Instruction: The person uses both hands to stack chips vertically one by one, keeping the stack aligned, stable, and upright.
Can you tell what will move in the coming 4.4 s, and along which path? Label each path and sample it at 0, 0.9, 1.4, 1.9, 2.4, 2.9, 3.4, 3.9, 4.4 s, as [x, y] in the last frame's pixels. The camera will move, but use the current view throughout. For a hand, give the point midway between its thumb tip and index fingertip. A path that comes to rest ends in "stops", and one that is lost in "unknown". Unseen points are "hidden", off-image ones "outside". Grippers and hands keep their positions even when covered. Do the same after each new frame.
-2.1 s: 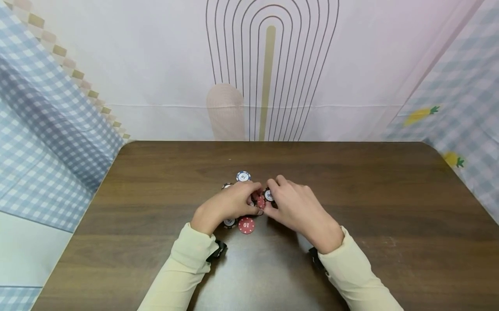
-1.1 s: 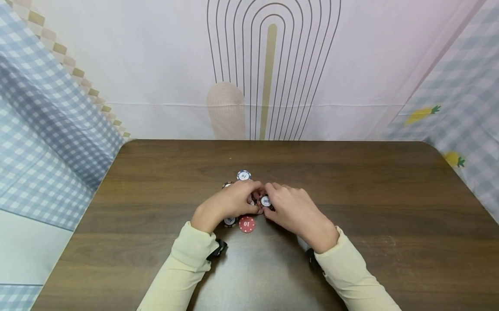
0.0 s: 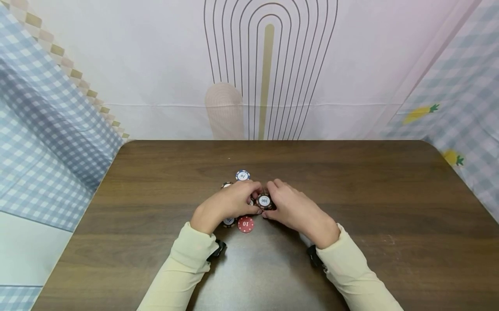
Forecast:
left hand: [262, 204] [257, 198] [255, 190] [249, 171] [238, 177] [235, 186] [232, 189] [227, 193] [235, 185]

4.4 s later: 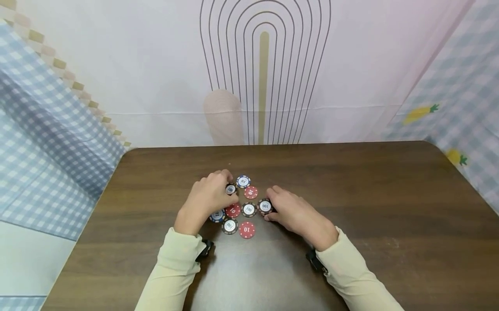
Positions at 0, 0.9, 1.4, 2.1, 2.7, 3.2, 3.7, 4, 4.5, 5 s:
black poker chip: [231, 190] [245, 192] [255, 197] [262, 204] stops
left hand: [236, 190] [251, 192] [259, 193] [268, 200] [270, 200] [268, 199] [268, 200] [267, 199] [265, 198] [250, 199]

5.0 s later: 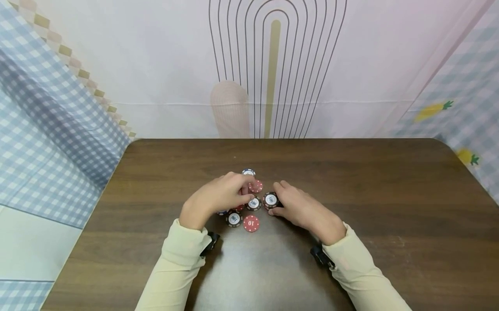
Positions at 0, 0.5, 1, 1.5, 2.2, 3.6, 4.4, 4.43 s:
red poker chip: [239, 207] [239, 207] [238, 203] [239, 202] [240, 194] [267, 196] stops
left hand: [255, 194] [244, 197] [242, 202] [238, 208] [240, 202] [271, 192] [274, 194] [275, 194]

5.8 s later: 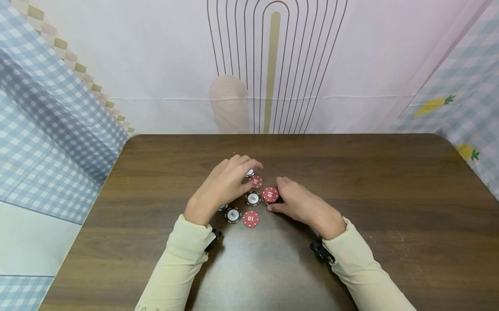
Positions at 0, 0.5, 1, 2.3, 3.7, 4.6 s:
red poker chip: [256, 181] [256, 181] [253, 184] [248, 187] [261, 187] [269, 194]
left hand: [260, 176] [258, 180] [259, 184] [250, 192] [264, 186] [274, 190]

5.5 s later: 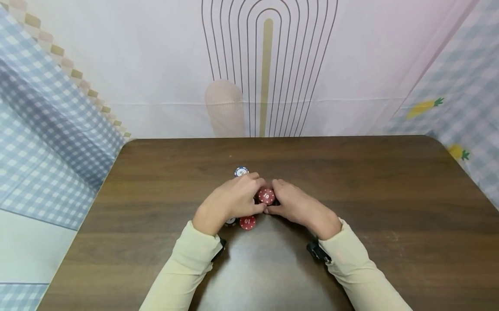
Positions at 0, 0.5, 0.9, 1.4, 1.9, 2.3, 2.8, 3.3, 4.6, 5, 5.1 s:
black poker chip: hidden [250, 201] [250, 201] [249, 201] [250, 202] [249, 202] [247, 199] [247, 194] [264, 192] stops
left hand: [265, 198] [260, 196] [248, 196] [252, 203] [251, 204] [250, 205] [250, 203] [249, 198] [267, 194] stops

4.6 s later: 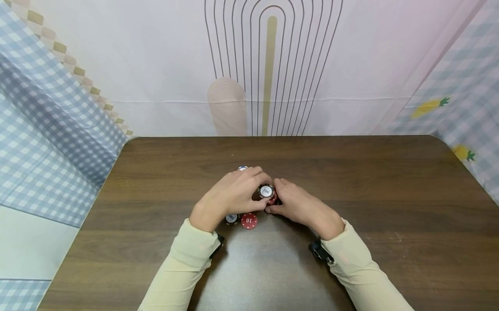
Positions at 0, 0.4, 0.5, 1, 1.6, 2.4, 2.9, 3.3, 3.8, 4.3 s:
left hand: [269, 194] [272, 192] [273, 192] [273, 192] [273, 191] [252, 168] [242, 171] [245, 178] [244, 178] [243, 172]

